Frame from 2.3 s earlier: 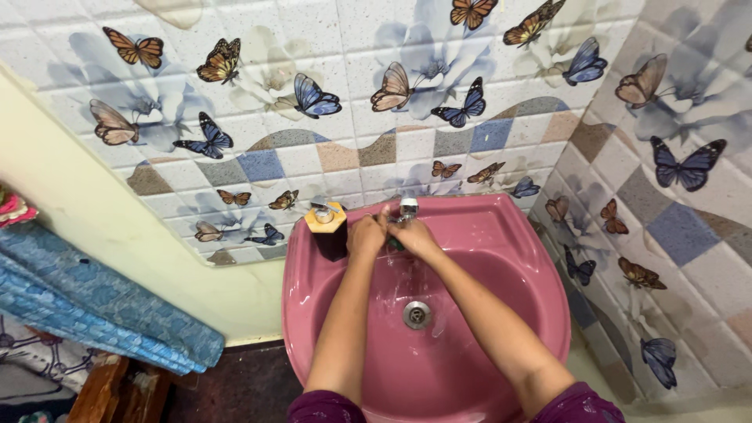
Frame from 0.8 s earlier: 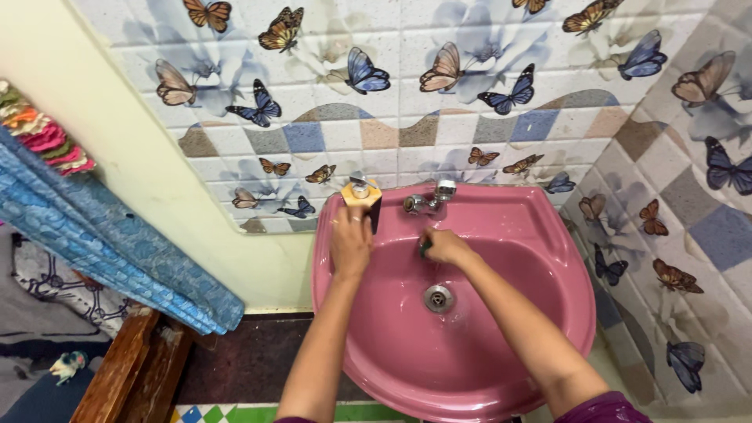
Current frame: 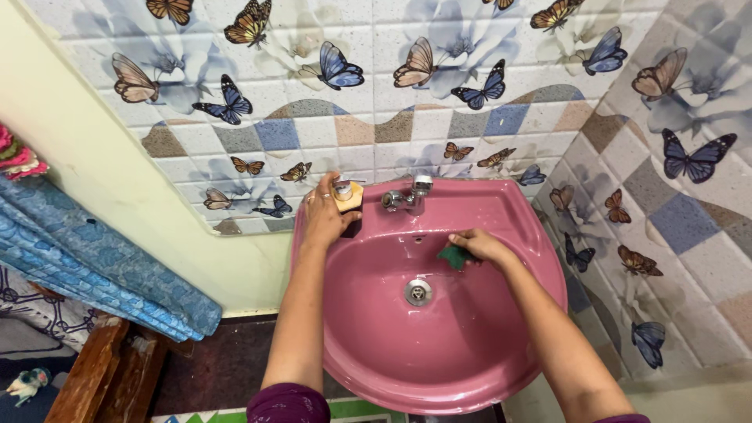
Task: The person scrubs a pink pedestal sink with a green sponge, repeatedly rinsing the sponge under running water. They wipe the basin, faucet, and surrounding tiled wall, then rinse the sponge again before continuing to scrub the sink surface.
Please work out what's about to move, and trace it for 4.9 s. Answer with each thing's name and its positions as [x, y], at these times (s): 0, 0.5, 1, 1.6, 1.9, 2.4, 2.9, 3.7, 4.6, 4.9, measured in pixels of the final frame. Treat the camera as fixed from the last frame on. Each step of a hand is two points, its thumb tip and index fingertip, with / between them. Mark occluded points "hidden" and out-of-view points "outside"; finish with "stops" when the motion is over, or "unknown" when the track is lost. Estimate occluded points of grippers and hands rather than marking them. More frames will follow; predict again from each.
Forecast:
green scouring sponge: [454, 255] [471, 240] [501, 259] [503, 265] stops
dark soap dispenser with yellow top: [348, 208] [352, 209] [350, 210] [347, 208] [353, 208] [359, 216] [471, 227] [478, 212] [473, 203] [473, 204]
left hand: [360, 217]/[330, 173] [356, 229]/[335, 180] [362, 216]/[337, 179] [362, 204]/[324, 173] [368, 201]/[332, 162] [374, 220]/[351, 186] [485, 236]/[467, 194] [489, 220]/[481, 174] [485, 208]/[470, 167] [485, 209]/[471, 166]
right hand: [450, 240]/[450, 247] [473, 238]/[478, 231] [507, 264]/[506, 250] [513, 273]/[509, 257] stops

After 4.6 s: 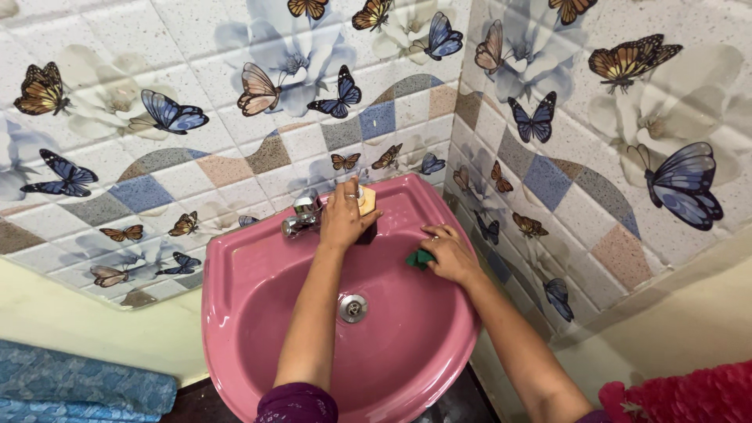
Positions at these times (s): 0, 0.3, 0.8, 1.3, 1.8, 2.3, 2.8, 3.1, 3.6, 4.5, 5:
green scouring sponge: [419, 258] [420, 258] [419, 259] [422, 259] [422, 258] [420, 258] [420, 257] [420, 258] [422, 261] [421, 261] [375, 252]
dark soap dispenser with yellow top: [365, 211] [366, 213] [372, 211] [376, 209] [375, 211] [319, 252] [245, 258] [256, 257] [250, 260] [247, 260] [232, 269]
left hand: [380, 213]/[354, 177] [380, 213]/[355, 176] [385, 211]/[360, 173] [389, 207]/[367, 177] [387, 212]/[363, 176] [335, 259]/[305, 229] [262, 252]/[217, 229] [269, 252]/[234, 223] [263, 252]/[233, 224] [260, 252]/[230, 226] [241, 249]/[222, 223]
right hand: [431, 265]/[423, 251] [430, 264]/[423, 250] [430, 265]/[423, 250] [432, 266]/[425, 254] [432, 264]/[426, 251] [431, 261]/[425, 250] [428, 261]/[424, 249] [428, 262]/[425, 249] [429, 266]/[425, 254] [427, 264]/[423, 252] [376, 256]/[379, 241]

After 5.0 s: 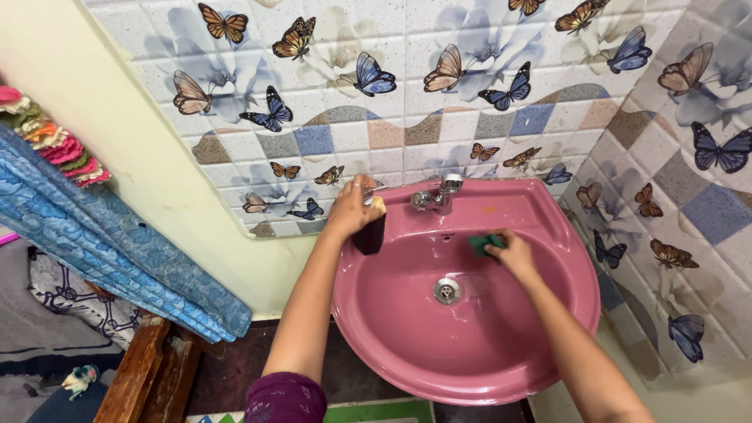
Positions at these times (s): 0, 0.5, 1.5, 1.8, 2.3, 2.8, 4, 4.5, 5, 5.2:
green scouring sponge: [486, 243] [425, 226] [405, 200] [409, 204] [407, 204] [405, 205] [506, 216] [525, 205] [481, 215] [511, 204]
dark soap dispenser with yellow top: [370, 224] [376, 220] [379, 221] [377, 220] [375, 221] [383, 222] [368, 210] [369, 200] stops
left hand: [383, 209]/[370, 182] [382, 170]/[381, 172] [390, 160]/[373, 166] [391, 156]/[376, 165] [392, 156]/[376, 163] [396, 160]/[375, 164] [383, 218]/[349, 185] [372, 237]/[339, 202] [355, 230]/[331, 213] [356, 232]/[332, 215]
right hand: [488, 248]/[493, 234] [430, 217]/[431, 214] [419, 207]/[408, 187] [423, 211]/[413, 189] [423, 212]/[413, 191] [420, 211]/[408, 191] [512, 223]/[510, 204] [490, 219]/[518, 201] [469, 229]/[484, 208] [476, 210]/[507, 194]

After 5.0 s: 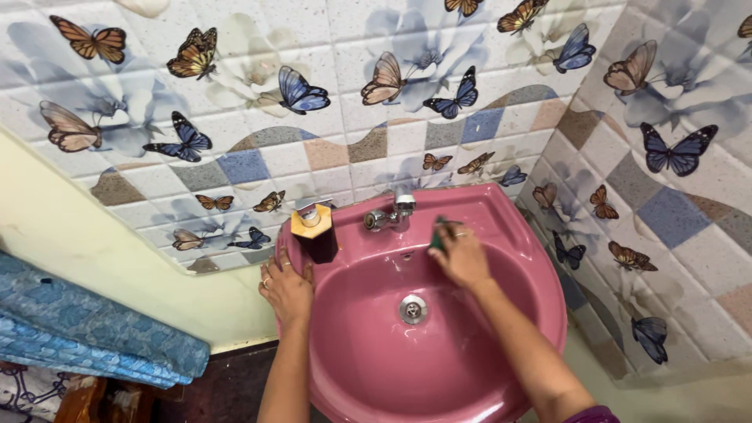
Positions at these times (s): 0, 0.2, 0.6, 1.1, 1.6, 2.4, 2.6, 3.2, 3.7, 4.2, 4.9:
green scouring sponge: [442, 234] [472, 220] [446, 221] [448, 219] [446, 202] [487, 195] [461, 215] [432, 240] [451, 231] [474, 219] [460, 205]
right hand: [430, 251]/[445, 226] [437, 230]/[466, 208] [432, 237]/[449, 213] [418, 238]/[445, 213] [432, 221]/[442, 197] [456, 211]/[487, 188] [424, 235]/[452, 208] [402, 278]/[425, 233] [415, 269]/[444, 235] [430, 237]/[462, 210] [437, 233]/[458, 196]

